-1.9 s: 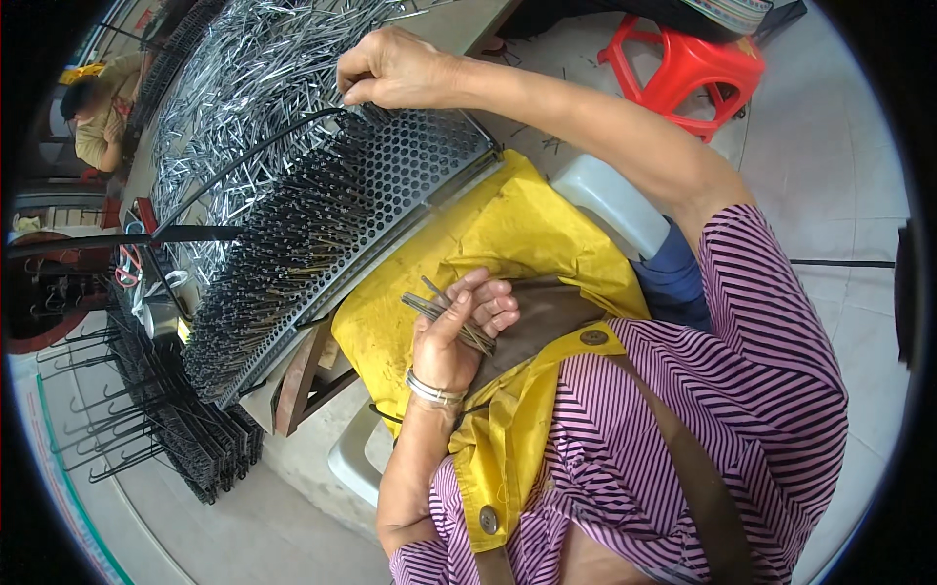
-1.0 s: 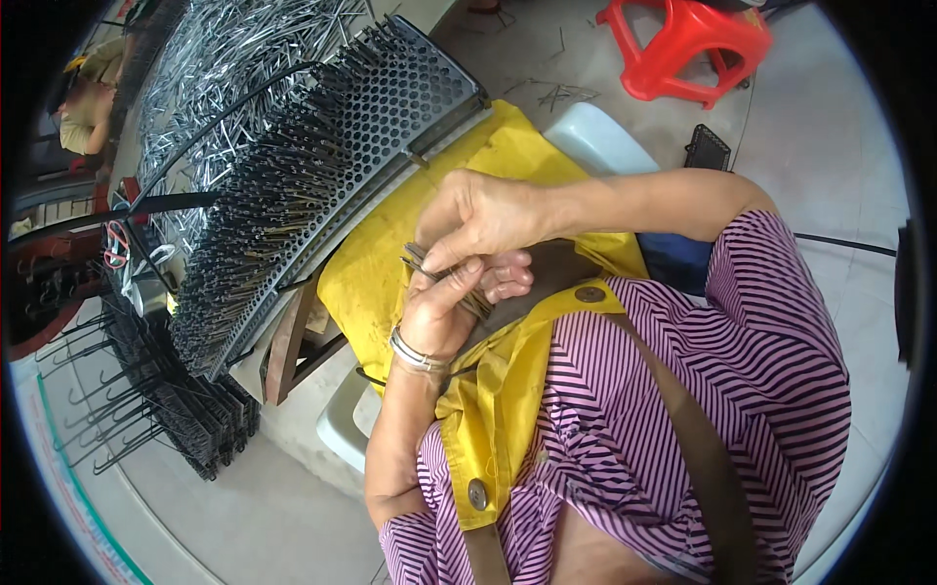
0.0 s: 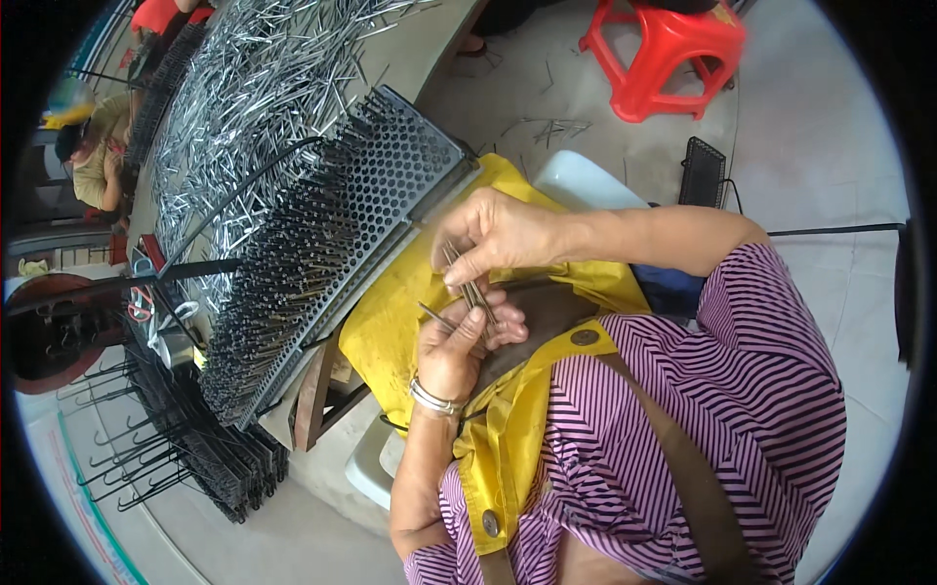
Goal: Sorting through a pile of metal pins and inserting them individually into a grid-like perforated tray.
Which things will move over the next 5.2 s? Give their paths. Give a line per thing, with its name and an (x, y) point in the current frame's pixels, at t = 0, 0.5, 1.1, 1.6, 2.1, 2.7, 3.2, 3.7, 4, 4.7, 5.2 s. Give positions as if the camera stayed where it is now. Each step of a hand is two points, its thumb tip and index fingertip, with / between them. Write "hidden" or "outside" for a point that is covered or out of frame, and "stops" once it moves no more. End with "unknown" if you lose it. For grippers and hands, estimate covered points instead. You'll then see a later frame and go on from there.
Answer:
small bundle of metal pins: (451, 326) (448, 328) (444, 327) (442, 323) (443, 323) (442, 323) (442, 322) (442, 323) (443, 322) (442, 324) (441, 261)
few metal pins: (470, 288) (440, 95) (403, 60) (374, 74) (356, 82) (354, 71) (352, 86) (359, 91) hidden hidden hidden
left hand: (475, 311)/(499, 294) (458, 308)/(491, 283) (456, 306)/(488, 280) (456, 306)/(487, 281) (458, 306)/(487, 280) (459, 305)/(488, 281) (461, 304)/(487, 279) (461, 304)/(488, 280) (462, 303)/(488, 279) (468, 308)/(492, 284) (494, 315)/(504, 282)
right hand: (452, 278)/(446, 272) (438, 70)/(436, 69) (391, 68)/(389, 62) (372, 81)/(365, 72) (358, 92)/(350, 82) (361, 72)/(353, 71) (356, 91)/(356, 83) (368, 97)/(359, 87) (366, 96)/(357, 82) (438, 231)/(424, 208) (416, 209)/(404, 200)

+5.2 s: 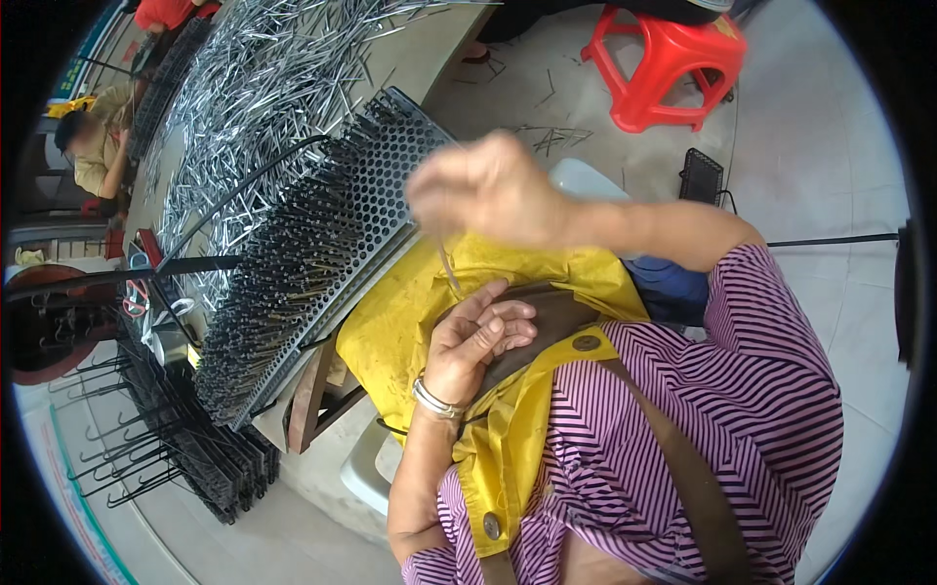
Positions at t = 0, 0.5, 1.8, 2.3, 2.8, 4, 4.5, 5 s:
large bundle of metal pins: hidden hidden hidden hidden (286, 102) (299, 88) (203, 122) (186, 148)
left hand: (496, 319)/(506, 287) (495, 321)/(506, 285) (281, 126)/(275, 109) (273, 158)/(266, 100) (296, 123)/(282, 93) (297, 103)/(284, 76) (209, 96)/(201, 94) (188, 117)/(182, 123)
right hand: (423, 210)/(411, 201) (387, 88)/(385, 73) (479, 100)/(477, 93) (517, 163)/(516, 159) (528, 180)/(526, 177) (523, 201)/(522, 191) (524, 209)/(524, 199) (519, 192)/(514, 184)

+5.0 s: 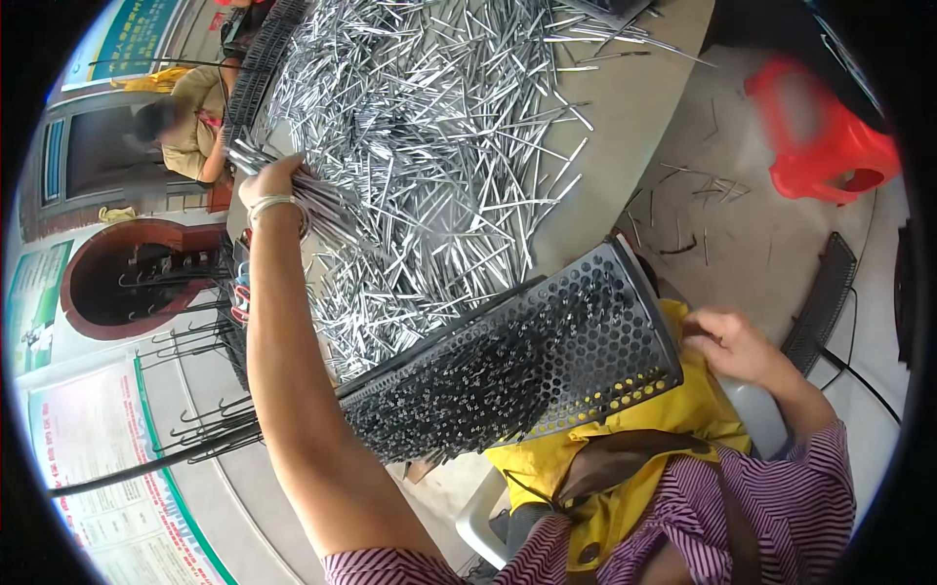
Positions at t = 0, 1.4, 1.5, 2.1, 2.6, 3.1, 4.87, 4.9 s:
large bundle of metal pins: (300, 193) (560, 505) (557, 501) (540, 492) (545, 496) (553, 487) stops
left hand: (296, 156)/(289, 161) (587, 502)/(585, 478) (579, 503)/(579, 477) (535, 474)/(535, 462) (565, 488)/(542, 446) (572, 489)/(560, 456) (575, 490)/(563, 463) (577, 491)/(564, 464)
right hand: (689, 344)/(687, 330) (492, 388)/(485, 407) (480, 364)/(474, 383) (526, 392)/(523, 407) (531, 441)/(529, 442) (558, 406)/(559, 410) (555, 469)/(563, 451) (556, 471)/(563, 455)

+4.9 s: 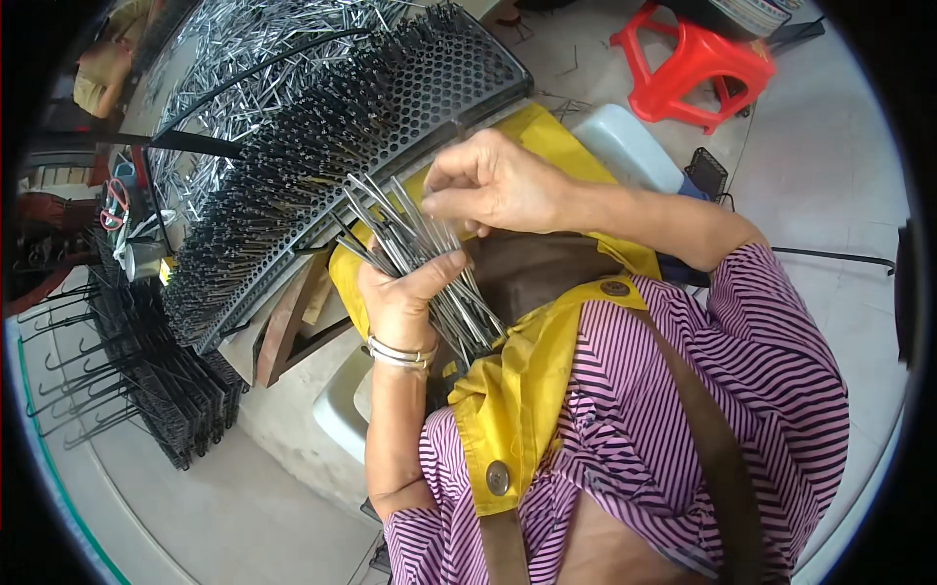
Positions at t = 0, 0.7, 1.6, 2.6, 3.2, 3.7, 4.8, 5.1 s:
large bundle of metal pins: (427, 271) (431, 271) (438, 268) (434, 271) (448, 271) stops
few metal pins: hidden (468, 121) (414, 49) hidden hidden hidden hidden hidden
few metal pins: hidden hidden hidden hidden hidden (435, 70) (381, 40) hidden
left hand: (460, 260)/(435, 227) (454, 263)/(436, 236) (469, 264)/(444, 229) (460, 269)/(441, 232) (487, 280)/(471, 243) (491, 280)/(475, 244) (485, 280)/(466, 239) (484, 280)/(464, 240)
right hand: (424, 214)/(431, 209) (480, 82)/(469, 79) (426, 35)/(414, 32) (422, 198)/(421, 187) (412, 200)/(413, 192) (443, 30)/(441, 28) (383, 37)/(370, 27) (389, 65)/(381, 62)

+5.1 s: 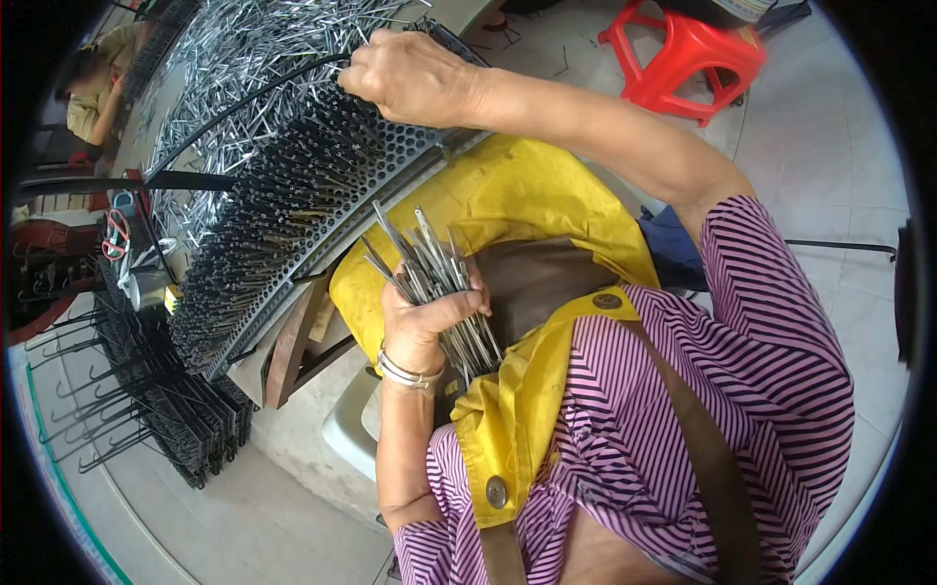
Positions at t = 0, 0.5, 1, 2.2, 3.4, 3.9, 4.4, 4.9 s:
few metal pins: hidden hidden hidden hidden hidden (412, 217) (420, 87) (395, 73)
right hand: (373, 87)/(364, 85) (374, 83)/(356, 71) (411, 242)/(420, 231) (390, 81)/(384, 72) (382, 164)/(395, 130) (395, 203)/(404, 208) (419, 32)/(421, 50) (393, 44)/(407, 49)

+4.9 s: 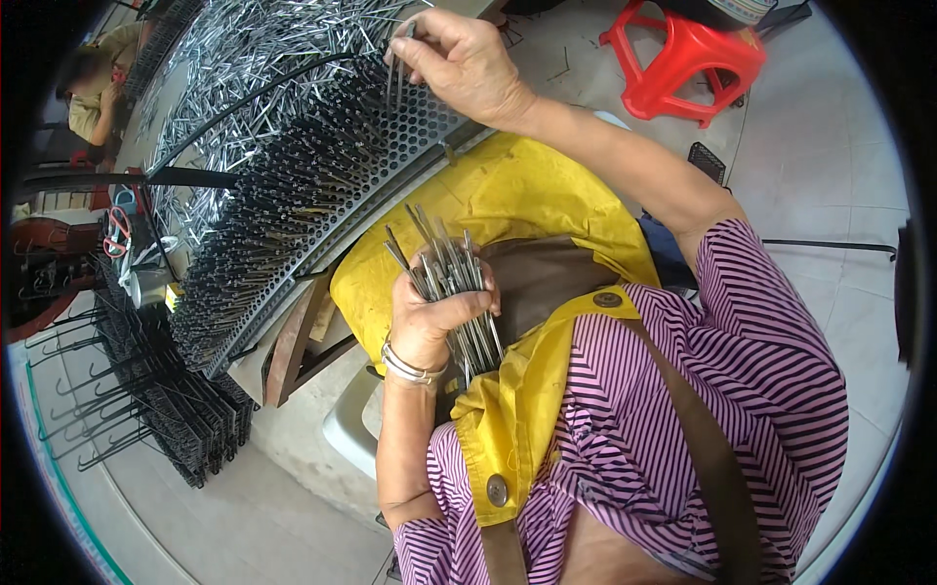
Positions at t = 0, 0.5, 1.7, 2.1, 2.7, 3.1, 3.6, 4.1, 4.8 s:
large bundle of metal pins: (454, 292) (452, 294) (443, 304) (449, 309) (451, 311) (428, 307) (433, 297) stops
few metal pins: (395, 73) (351, 81) hidden hidden hidden hidden hidden hidden hidden
left hand: (491, 305)/(473, 250) (485, 306)/(470, 252) (472, 317)/(465, 255) (479, 321)/(475, 276) (485, 329)/(474, 289) (456, 324)/(446, 284) (460, 315)/(448, 276) (467, 312)/(456, 275) (474, 306)/(468, 270)
right hand: (394, 45)/(408, 50) (350, 91)/(360, 80) (425, 213)/(425, 199) (458, 258)/(453, 248) (434, 68)/(427, 55) (352, 66)/(353, 49) (347, 74)/(354, 63) (369, 103)/(371, 86) (465, 268)/(460, 266)

